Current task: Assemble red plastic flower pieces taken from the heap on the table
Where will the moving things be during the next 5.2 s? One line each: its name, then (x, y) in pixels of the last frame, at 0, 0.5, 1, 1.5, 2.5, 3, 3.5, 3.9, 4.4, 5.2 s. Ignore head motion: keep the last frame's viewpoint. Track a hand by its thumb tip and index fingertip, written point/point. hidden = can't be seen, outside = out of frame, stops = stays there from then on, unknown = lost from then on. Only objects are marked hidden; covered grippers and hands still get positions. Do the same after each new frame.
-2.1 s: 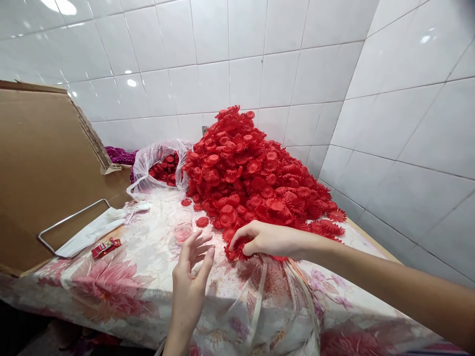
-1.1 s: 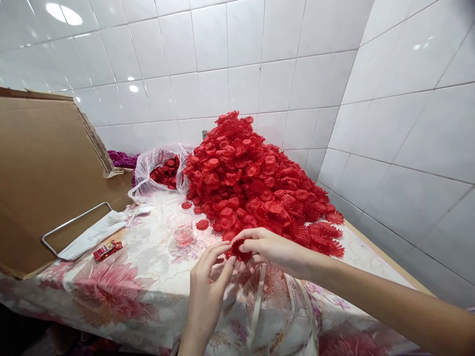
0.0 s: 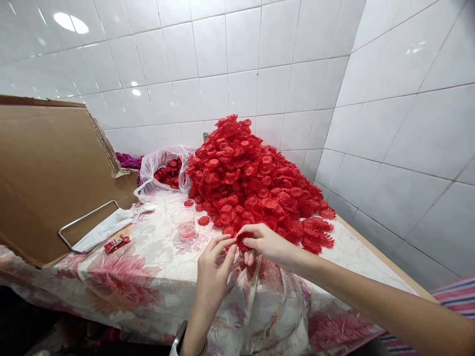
dark red plastic flower piece: (242, 242) (241, 241) (243, 231) (242, 231) (233, 234) (233, 239) (233, 237) (227, 235) (218, 239) (232, 238)
left hand: (234, 246)/(240, 242) (234, 245)/(237, 239) (238, 235)/(240, 232) (238, 237)/(237, 236) (231, 234)/(230, 233) (231, 238)/(229, 237) (234, 234)/(231, 235) (232, 235)/(226, 228) (225, 238)/(221, 235) (235, 236)/(234, 234)
right hand: (240, 244)/(231, 243) (231, 230)/(228, 234) (240, 230)/(235, 223) (240, 232)/(238, 224) (238, 244)/(227, 226) (239, 243)/(226, 223) (240, 238)/(229, 222) (233, 250)/(230, 211) (235, 252)/(227, 217) (240, 237)/(226, 229)

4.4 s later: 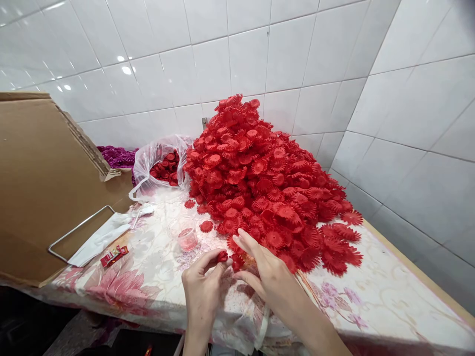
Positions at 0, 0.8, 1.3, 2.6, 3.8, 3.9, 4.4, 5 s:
dark red plastic flower piece: (223, 257) (240, 264) (234, 260) (242, 267) (239, 262) (236, 259) (242, 269) (243, 267)
left hand: (231, 257)/(226, 252) (244, 263)/(241, 252) (243, 260)/(238, 260) (249, 269)/(249, 255) (240, 260)/(238, 249) (238, 257)/(236, 248) (241, 268)/(247, 254) (244, 266)/(241, 257)
right hand: (242, 272)/(232, 232) (249, 263)/(232, 254) (241, 272)/(224, 244) (249, 264)/(236, 260) (243, 270)/(231, 249) (243, 277)/(232, 239) (248, 275)/(236, 246) (251, 276)/(246, 251)

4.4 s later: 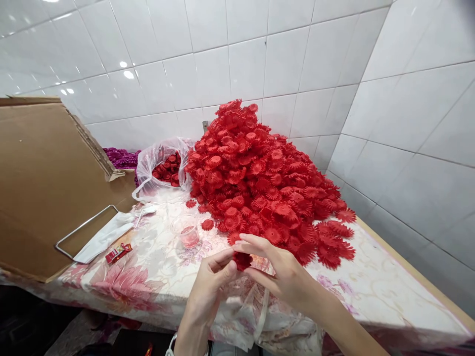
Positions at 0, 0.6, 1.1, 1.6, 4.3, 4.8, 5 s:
dark red plastic flower piece: (242, 260) (243, 258) (247, 260) (253, 265) hidden hidden hidden
left hand: (242, 258)/(246, 247) (244, 257)/(241, 250) (246, 260)/(247, 252) (255, 270)/(249, 252) unknown
right hand: (248, 266)/(236, 239) (251, 268)/(245, 243) (257, 267)/(251, 249) (254, 268)/(258, 250) unknown

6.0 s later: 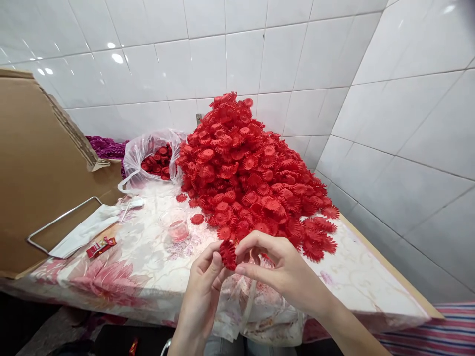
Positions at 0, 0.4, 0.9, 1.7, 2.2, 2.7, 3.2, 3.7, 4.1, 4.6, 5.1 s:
dark red plastic flower piece: (228, 255) (233, 259) (236, 261) (244, 251) (240, 253) (231, 254) (206, 253) stops
red plastic petal layer: hidden hidden hidden hidden hidden hidden (252, 244) (251, 248) (255, 243) (253, 252) (251, 261)
left hand: (223, 249)/(231, 244) (227, 251)/(234, 247) (229, 253)/(238, 250) (253, 257)/(242, 256) (238, 254)/(241, 262) (213, 250)/(216, 257) (216, 252)/(209, 243) (245, 248)/(238, 233) (242, 253)/(236, 238) (245, 259)/(240, 248) (246, 256)/(241, 244)
right hand: (235, 266)/(236, 262) (239, 269)/(240, 265) (239, 271)/(241, 268) (247, 258)/(246, 251) (247, 254)/(247, 254) (258, 248)/(255, 252) (260, 242)/(258, 240) (252, 253)/(251, 248) (252, 248)/(258, 245) (251, 253)/(259, 247) (248, 258)/(253, 245)

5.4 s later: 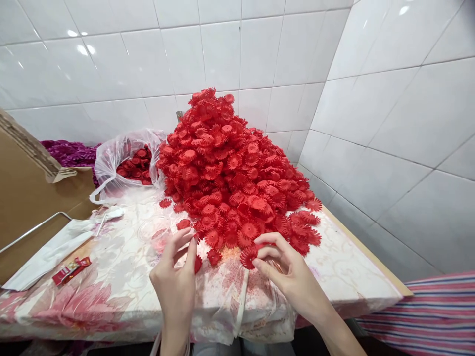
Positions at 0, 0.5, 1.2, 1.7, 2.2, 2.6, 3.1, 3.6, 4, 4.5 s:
dark red plastic flower piece: (196, 264) (196, 264) (196, 264) (196, 264) (196, 264) (196, 264) (196, 264) (196, 264) (193, 266) (208, 278)
red plastic petal layer: (250, 257) (247, 255) (252, 271) (250, 262) (259, 275) (254, 274) (258, 256) hidden hidden hidden
left hand: (201, 239)/(198, 232) (240, 260)/(245, 254) (249, 271)/(253, 268) (245, 267)/(236, 251) (253, 276)/(254, 267) (242, 267)/(249, 267) (231, 250)/(242, 256) (190, 242)/(197, 228) (194, 269)/(189, 258) (208, 293)/(210, 266)
right hand: (252, 257)/(253, 247) (246, 260)/(247, 246) (252, 264)/(250, 251) (250, 267)/(248, 245) (253, 268)/(254, 252) (250, 261)/(247, 246) (256, 263)/(250, 246) (240, 230)/(232, 212) (226, 236)/(213, 226) (211, 273)/(215, 256)

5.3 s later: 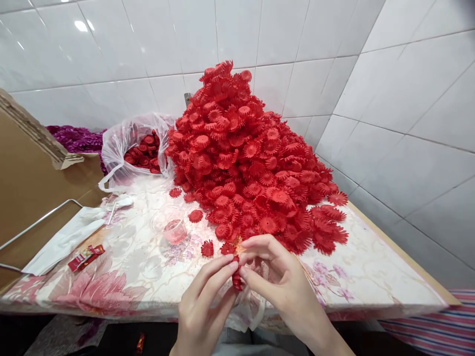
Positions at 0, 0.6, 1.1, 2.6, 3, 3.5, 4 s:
dark red plastic flower piece: (237, 278) (230, 266) (195, 261) stops
red plastic petal layer: hidden hidden (249, 254) (263, 271) (269, 267) (299, 288) (316, 297)
left hand: (235, 286)/(239, 265) (216, 259)/(222, 259) (190, 259)/(186, 247) (259, 282)/(262, 272) (268, 284)/(272, 273) (293, 294)/(298, 293) (329, 313)/(313, 308)
right hand: (240, 266)/(241, 250) (242, 267)/(239, 272) (256, 260)/(259, 256) (264, 268)/(269, 258) (272, 275)/(271, 258) (312, 296)/(299, 265) (322, 311)/(308, 269)

